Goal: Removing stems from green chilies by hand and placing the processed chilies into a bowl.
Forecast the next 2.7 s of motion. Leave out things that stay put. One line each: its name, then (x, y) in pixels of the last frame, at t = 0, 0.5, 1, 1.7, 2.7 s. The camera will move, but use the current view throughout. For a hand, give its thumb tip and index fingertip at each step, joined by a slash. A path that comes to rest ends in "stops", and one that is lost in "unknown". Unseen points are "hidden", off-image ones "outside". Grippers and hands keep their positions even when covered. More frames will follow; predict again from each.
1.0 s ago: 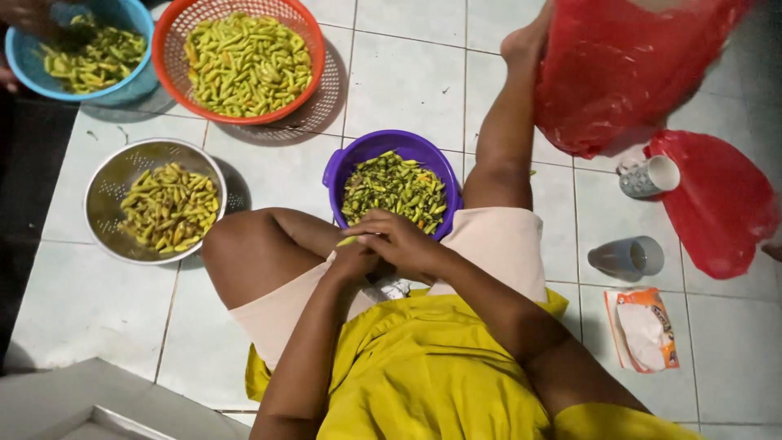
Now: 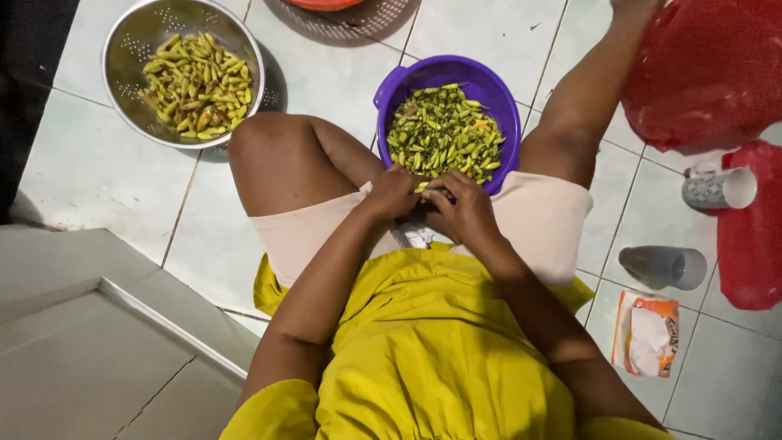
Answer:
right hand: (432, 194)/(431, 186) (432, 190)/(429, 183) (430, 186)/(430, 163) (461, 34)/(457, 31) (470, 134)/(473, 121)

